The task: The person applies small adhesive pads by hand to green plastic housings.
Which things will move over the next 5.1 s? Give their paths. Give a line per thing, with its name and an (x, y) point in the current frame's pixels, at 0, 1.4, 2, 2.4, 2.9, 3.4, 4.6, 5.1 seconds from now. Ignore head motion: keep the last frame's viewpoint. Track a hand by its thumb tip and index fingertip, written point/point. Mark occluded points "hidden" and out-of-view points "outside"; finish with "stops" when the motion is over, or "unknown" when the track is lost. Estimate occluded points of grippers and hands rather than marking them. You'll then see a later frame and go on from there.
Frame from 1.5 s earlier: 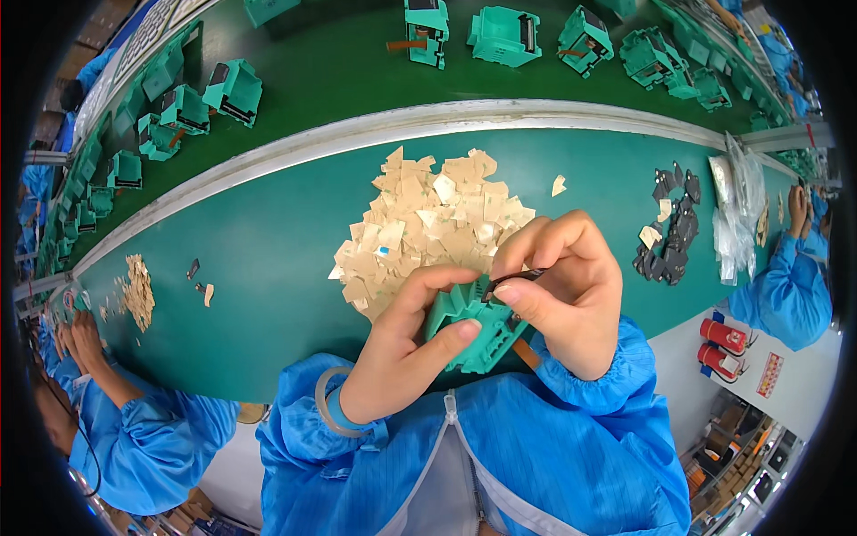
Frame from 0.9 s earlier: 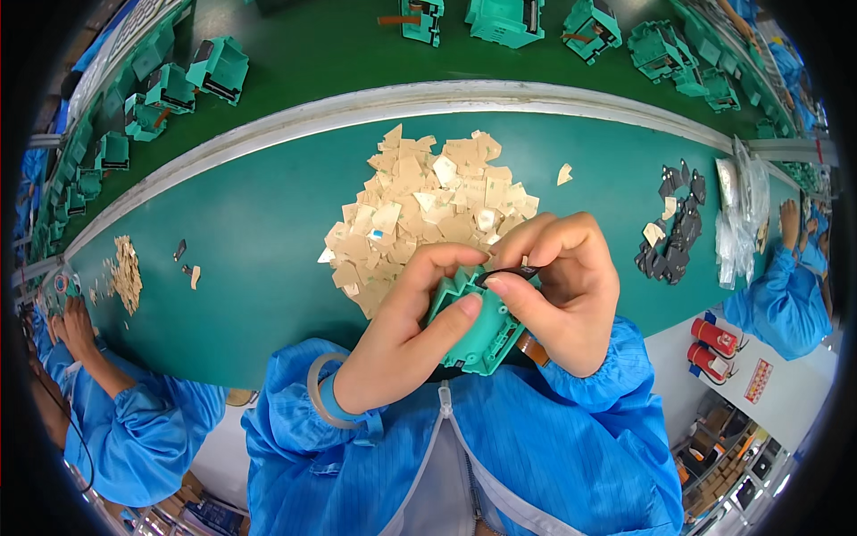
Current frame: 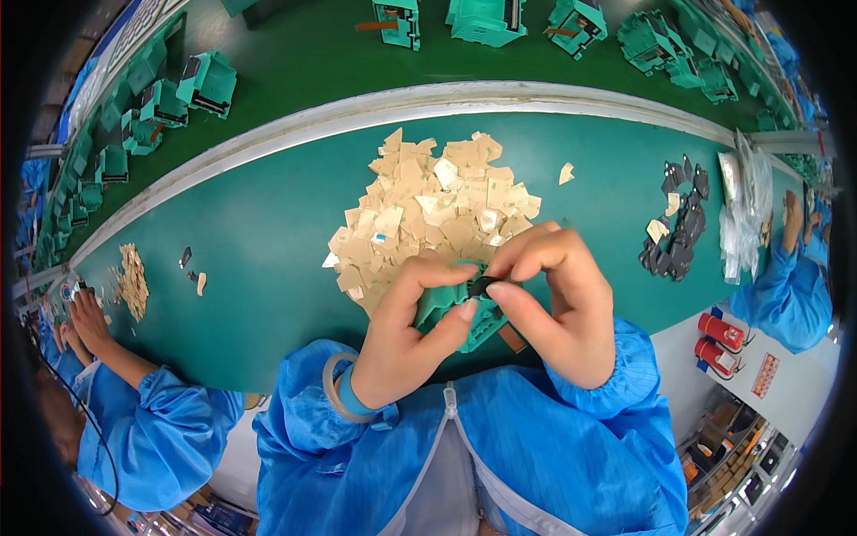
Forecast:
green plastic housing: (462, 308) (454, 323) (454, 333) (452, 338) (477, 338) (264, 80) (257, 57) (257, 57)
black adhesive pad: (485, 285) (493, 324) (495, 328) (493, 328) (485, 344) (237, 66) (242, 49) (242, 49)
black adhesive pad: hidden hidden hidden hidden hidden hidden (670, 227) (547, 271)
left hand: (470, 309)/(470, 274) (473, 366)/(436, 312) (472, 377)/(444, 322) (471, 377)/(446, 328) (461, 379)/(442, 342) (240, 108)/(231, 90) (507, 324)/(519, 318) (534, 291)/(546, 265)
right hand: (495, 293)/(521, 275) (475, 344)/(502, 316) (482, 344)/(497, 319) (484, 344)/(494, 317) (479, 359)/(462, 274) (694, 210)/(691, 194) (669, 236)/(672, 232) (549, 302)/(565, 291)

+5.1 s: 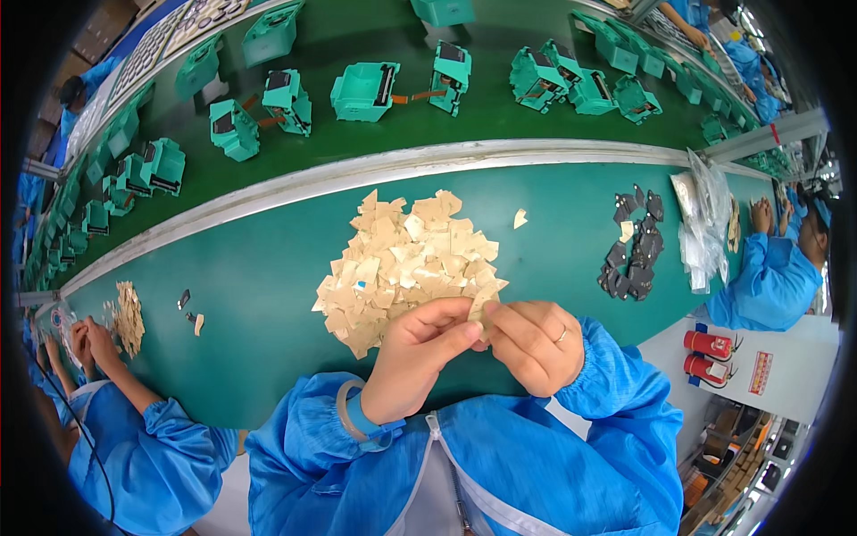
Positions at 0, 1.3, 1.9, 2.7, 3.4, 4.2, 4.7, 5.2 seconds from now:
green plastic housing: (364, 91) (364, 91) (364, 91) (364, 91) (364, 91) (364, 91) (331, 97) (472, 235)
black adhesive pad: (483, 308) (445, 307) (447, 303) (454, 302) (455, 308) (448, 318) (497, 242) (555, 202)
left hand: (472, 326)/(483, 303) (436, 324)/(443, 307) (431, 317)/(431, 307) (445, 316)/(446, 296) (443, 318)/(444, 306) (412, 321)/(410, 333) (312, 135)/(317, 103) (393, 262)/(399, 220)
right hand: (489, 336)/(499, 323) (464, 320)/(464, 303) (483, 279)/(490, 270) (471, 293)/(473, 277) (462, 304)/(462, 295) (461, 304)/(445, 307) (505, 260)/(512, 237) (481, 311)/(544, 189)

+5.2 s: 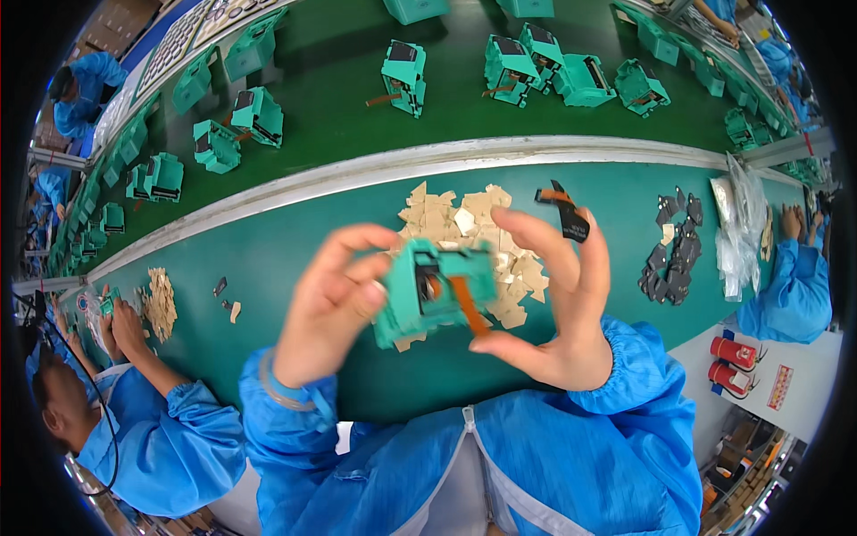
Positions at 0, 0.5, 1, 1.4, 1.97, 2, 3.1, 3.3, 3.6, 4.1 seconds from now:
green plastic housing: (435, 289) (500, 301) (513, 329) (518, 340) (503, 329) (503, 329) (448, 331) (446, 334) (438, 336) (430, 339)
black adhesive pad: (570, 218) (545, 220) (579, 281) (553, 300) (544, 303) (545, 303) (482, 350) (476, 356) (471, 359) (465, 363)
left hand: (383, 284)/(394, 233) (471, 359)/(446, 252) (473, 327)/(484, 277) (511, 337)/(515, 292) (508, 325)/(511, 292) (508, 325)/(511, 292) (460, 377)/(439, 329) (456, 391)/(421, 334) (452, 396)/(414, 344) (447, 398)/(411, 348)
right hand: (482, 336)/(555, 206) (511, 319)/(554, 219) (565, 330)/(586, 263) (530, 318)/(558, 301) (515, 311)/(544, 300) (516, 310)/(544, 300) (476, 363)/(491, 345) (470, 368)/(483, 351) (461, 372)/(476, 358) (452, 374)/(471, 361)

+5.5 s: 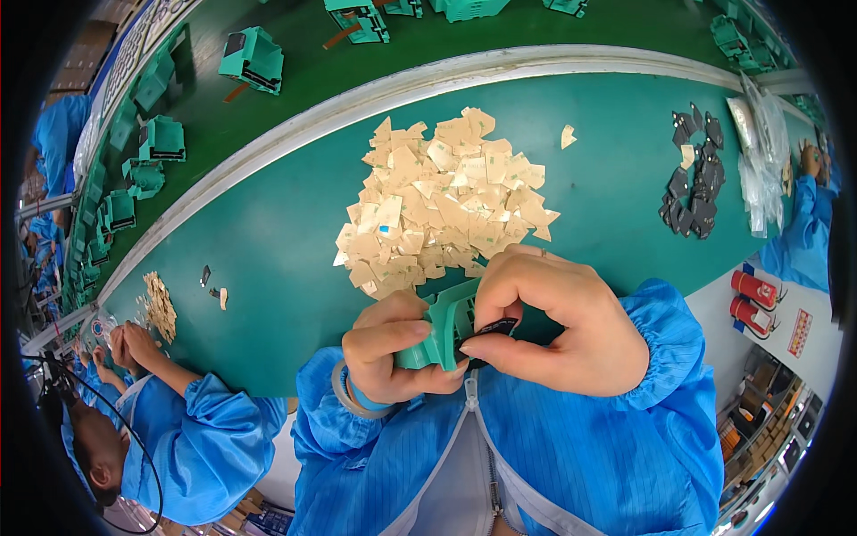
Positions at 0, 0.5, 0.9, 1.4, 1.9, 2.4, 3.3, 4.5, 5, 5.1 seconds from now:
green plastic housing: (441, 327) (445, 332) (445, 336) (450, 329) (455, 320) (428, 244) (287, 203) (160, 150) stops
black adhesive pad: (491, 331) (492, 329) (488, 338) (485, 320) (474, 316) hidden hidden hidden hidden hidden
black adhesive pad: hidden hidden hidden hidden hidden hidden hidden (667, 206) (523, 259) (514, 251)
left hand: (476, 371)/(420, 327) (477, 374)/(430, 333) (476, 377)/(429, 341) (477, 376)/(440, 339) (469, 354)/(431, 300) (376, 224)/(404, 182) (243, 220)/(235, 181) (493, 324)/(498, 261) (514, 296)/(511, 267) (508, 285)/(506, 265)
right hand: (480, 354)/(496, 333) (487, 351)/(492, 332) (487, 353)/(488, 337) (488, 343)/(488, 305) (475, 347)/(443, 289) (480, 330)/(504, 157) (512, 279)/(517, 171) (677, 214)/(676, 206) (535, 253)/(549, 234) (530, 256)/(540, 236)

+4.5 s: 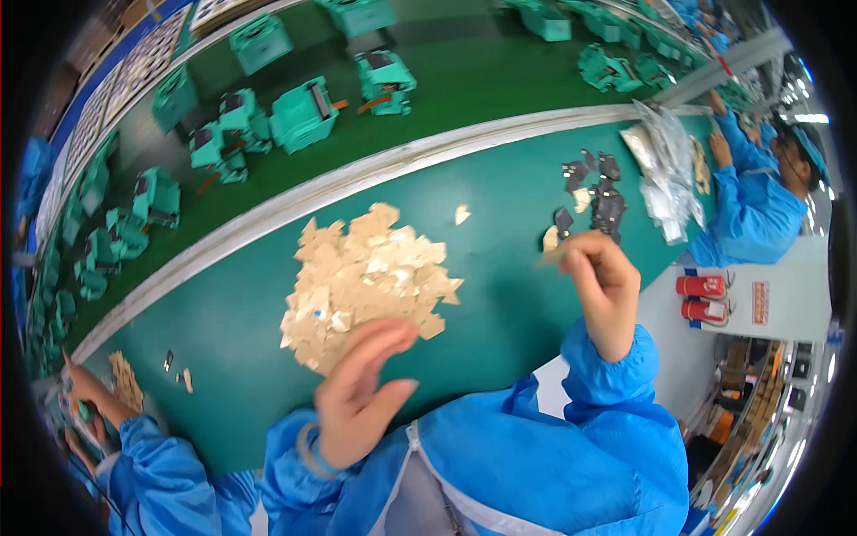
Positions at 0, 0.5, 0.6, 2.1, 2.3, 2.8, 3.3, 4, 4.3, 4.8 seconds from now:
green plastic housing: (304, 114) (304, 114) (304, 114) (304, 114) (304, 114) (304, 114) (304, 114) (304, 114) (304, 114) (249, 163)
black adhesive pad: (553, 255) (424, 328) (416, 323) (375, 311) (370, 312) (402, 326) (394, 329) (398, 369) (393, 361) (414, 245)
left hand: (407, 383)/(399, 333) (423, 359)/(415, 336) (418, 351)/(412, 335) (372, 330)/(364, 322) (382, 332)/(373, 315) (391, 337)/(385, 318) (391, 340)/(390, 333) (389, 374)/(347, 326) (377, 342)/(348, 296) (265, 186)/(255, 168)
right hand: (564, 258)/(562, 253) (432, 321)/(441, 304) (429, 324)/(433, 307) (433, 282)/(431, 274) (406, 327)/(395, 305) (413, 321)/(401, 312) (411, 338)/(404, 323) (423, 304)/(413, 295) (410, 345)/(405, 336) (433, 298)/(432, 244)

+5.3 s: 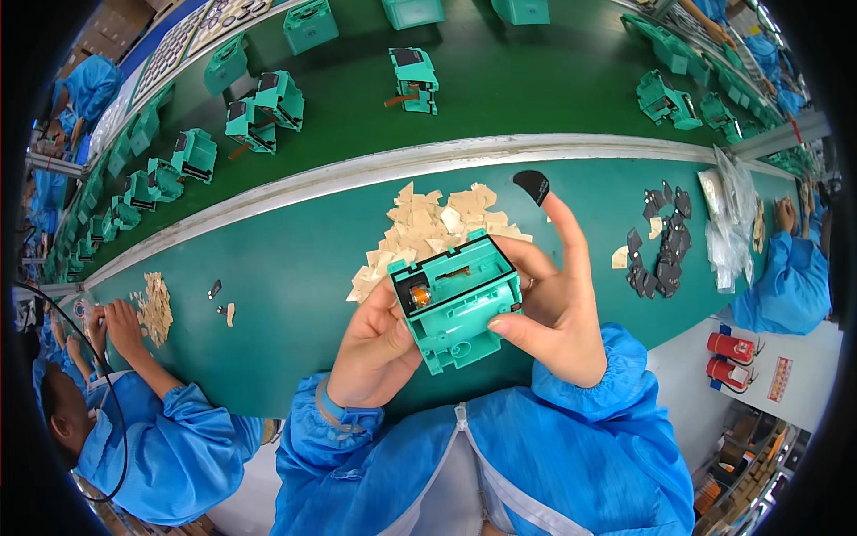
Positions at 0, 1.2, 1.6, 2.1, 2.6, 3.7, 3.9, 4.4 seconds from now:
green plastic housing: (455, 303) (494, 335) (492, 326) (493, 321) (489, 315) (488, 300) (484, 301) (481, 302)
black adhesive pad: (532, 186) (538, 302) (533, 301) (539, 304) (536, 297) (508, 350) (497, 334) (491, 339)
left hand: (410, 323)/(425, 262) (490, 336)/(497, 295) (500, 330)/(503, 291) (503, 325)/(505, 293) (501, 322)/(502, 292) (486, 357)/(471, 314) (485, 372)/(452, 317) (481, 374)/(445, 322)
right hand: (492, 325)/(550, 195) (516, 317)/(560, 290) (507, 316)/(552, 288) (509, 313)/(550, 295) (509, 305)/(549, 287) (502, 354)/(523, 337) (490, 350)/(511, 319) (481, 349)/(502, 325)

